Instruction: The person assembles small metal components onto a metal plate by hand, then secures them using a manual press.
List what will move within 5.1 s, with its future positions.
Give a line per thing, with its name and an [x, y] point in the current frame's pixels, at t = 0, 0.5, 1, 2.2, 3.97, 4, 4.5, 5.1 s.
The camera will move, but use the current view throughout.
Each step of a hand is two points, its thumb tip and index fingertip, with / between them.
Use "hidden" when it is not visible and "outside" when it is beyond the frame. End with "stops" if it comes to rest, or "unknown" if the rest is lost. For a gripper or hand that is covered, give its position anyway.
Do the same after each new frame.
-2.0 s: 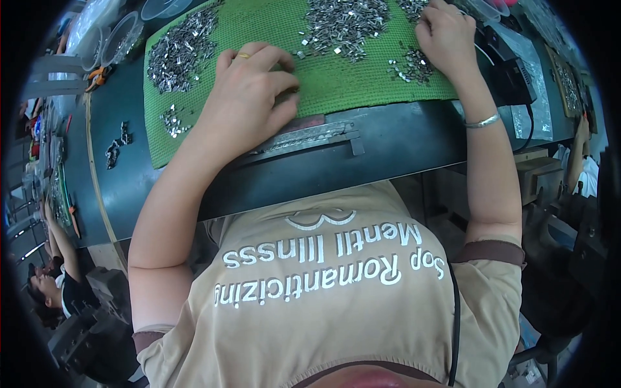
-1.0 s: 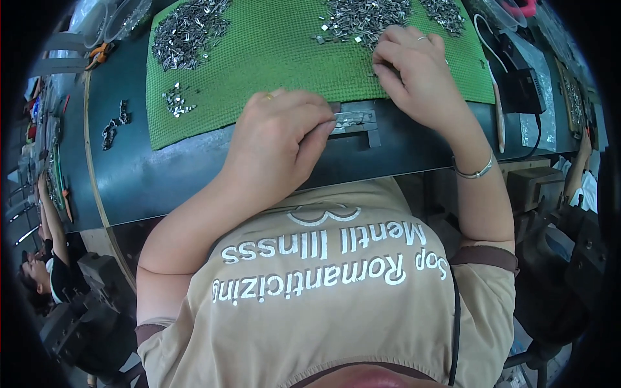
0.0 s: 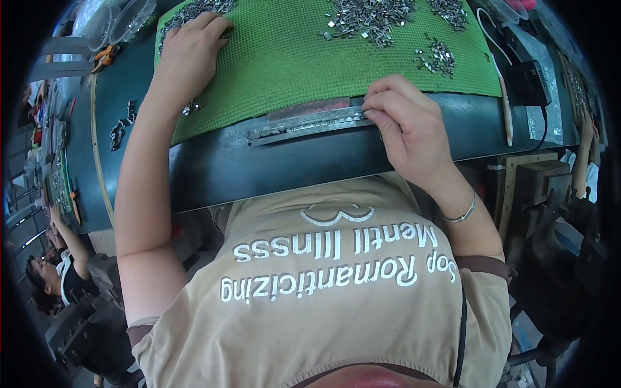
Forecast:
left hand: [220, 35]/[228, 22] [251, 52]/[256, 42] [243, 86]/[247, 80] [232, 96]/[232, 83] [242, 97]/[241, 84] [244, 101]/[243, 88] [275, 133]/[278, 123] [257, 75]/[248, 65]
right hand: [373, 110]/[371, 107] [369, 121]/[367, 116] [382, 125]/[386, 123] [372, 123]/[370, 111] [321, 122]/[318, 115] [323, 124]/[320, 117] [274, 74]/[263, 58] [308, 67]/[304, 67]

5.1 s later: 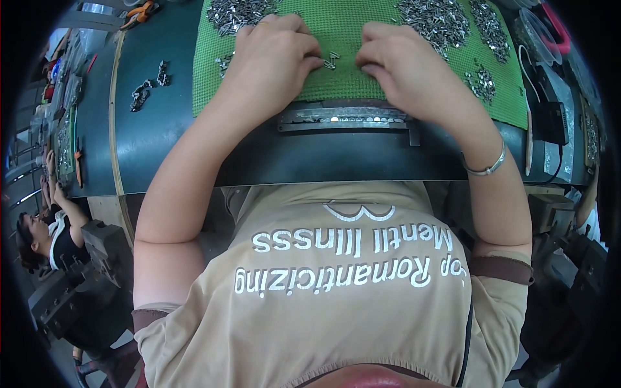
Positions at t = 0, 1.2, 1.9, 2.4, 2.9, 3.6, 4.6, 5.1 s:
long hinged metal jig: [346, 118] [346, 118] [346, 118] [346, 118] [346, 118] [343, 119] [506, 184] [551, 235]
left hand: [316, 60]/[308, 49] [325, 66]/[321, 61] [321, 60]/[324, 43] [324, 104]/[327, 93] [338, 123]/[342, 115] [332, 137]/[341, 103] [466, 139]/[481, 120] [550, 209]/[568, 183]
right hand: [369, 66]/[366, 64] [371, 113]/[373, 111] [371, 110]/[367, 92] [346, 54]/[349, 54] [368, 73]/[373, 71] [360, 117]/[363, 113] [493, 235]/[517, 212] [519, 254]/[536, 265]

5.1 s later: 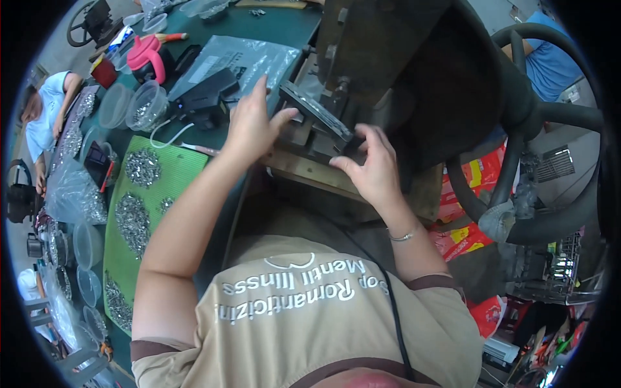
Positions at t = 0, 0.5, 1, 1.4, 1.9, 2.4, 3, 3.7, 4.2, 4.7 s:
long hinged metal jig: [316, 113] [318, 108] [332, 97] [332, 97] [334, 97] [336, 93] [300, 93] [197, 293] [183, 270] [187, 292]
left hand: [291, 112]/[265, 81] [338, 155]/[298, 97] [317, 128]/[319, 89] [323, 122]/[319, 86] [327, 121]/[312, 80] [329, 120]/[309, 82] [305, 134]/[289, 128] [198, 318]/[179, 318] [183, 304]/[165, 300] [183, 321]/[167, 319]
right hand: [336, 160]/[358, 128] [501, 198]/[532, 187] unknown

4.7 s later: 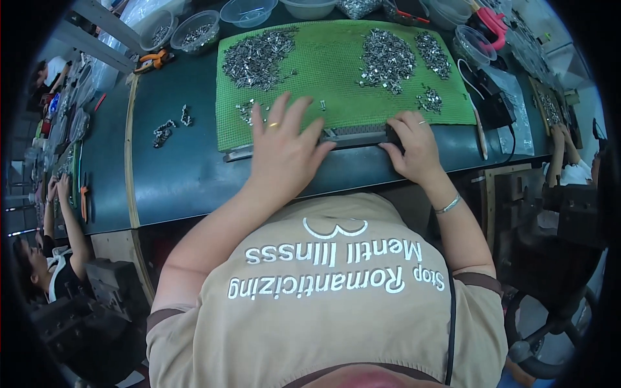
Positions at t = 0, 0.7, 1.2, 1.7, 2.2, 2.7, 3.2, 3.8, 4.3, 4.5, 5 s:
long hinged metal jig: [340, 137] [326, 144] stops
left hand: [320, 146]/[314, 123] [216, 120]/[196, 100] [315, 152]/[290, 114] [244, 110]/[245, 108] [231, 120]/[230, 115] [240, 113]/[237, 109] [327, 144]/[328, 136] [265, 128]/[267, 121] [274, 123]/[274, 117] [306, 131]/[306, 123] [325, 151]/[333, 141]
right hand: [385, 144]/[390, 123] [383, 144]/[386, 121] [314, 98]/[304, 90] [291, 102]/[284, 107] [307, 94]/[308, 96] [310, 98]/[304, 98] [357, 138]/[353, 132] [323, 119]/[321, 117] [298, 110]/[295, 111] [346, 126]/[342, 119] [358, 135]/[357, 130]

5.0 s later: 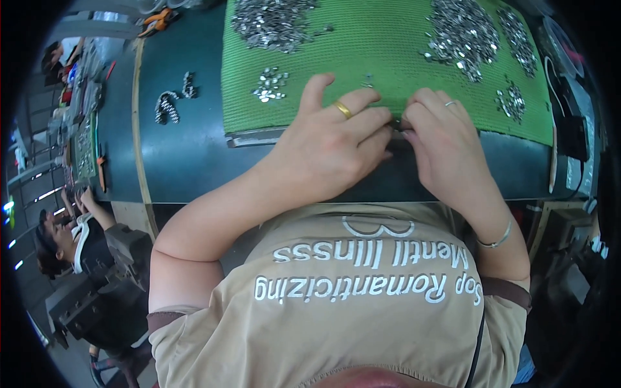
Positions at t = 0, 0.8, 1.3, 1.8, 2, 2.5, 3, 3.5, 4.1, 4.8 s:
left hand: [364, 144]/[377, 134] [279, 107]/[285, 96] [280, 101]/[288, 91] [290, 102]/[293, 92] [294, 102]/[299, 92] [389, 130]/[396, 123] [322, 117]/[334, 95] [260, 100]/[269, 93] [404, 130]/[409, 125] [445, 101]/[458, 93]
right hand: [412, 130]/[413, 125] [295, 75]/[290, 75] [348, 76]/[343, 76] [349, 75]/[345, 73] [361, 77]/[348, 75] [424, 131]/[424, 124] [424, 129]/[426, 120] [414, 139]/[419, 137] [469, 122]/[470, 112] [497, 111]/[493, 106]

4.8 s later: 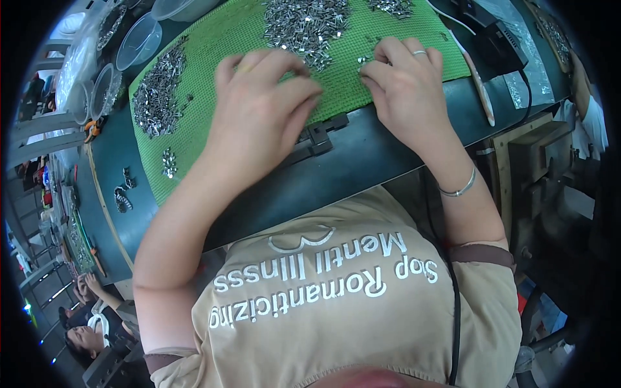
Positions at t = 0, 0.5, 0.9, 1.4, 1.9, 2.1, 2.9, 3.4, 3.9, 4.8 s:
left hand: [298, 107]/[305, 93] [352, 68]/[350, 60] [280, 150]/[277, 142] [277, 153]/[275, 146] [278, 172]/[274, 141] [323, 100]/[329, 79] [337, 57]/[334, 49] [289, 151]/[288, 144] [286, 170]/[285, 144] [259, 98]/[255, 96]
right hand: [375, 78]/[368, 76] [390, 95]/[381, 92] [369, 98]/[365, 99] [307, 142]/[298, 140] [428, 44]/[429, 35] [447, 43]/[449, 39] [341, 134]/[336, 130] [314, 136]/[315, 133] [289, 64]/[265, 50] [298, 96]/[297, 96]

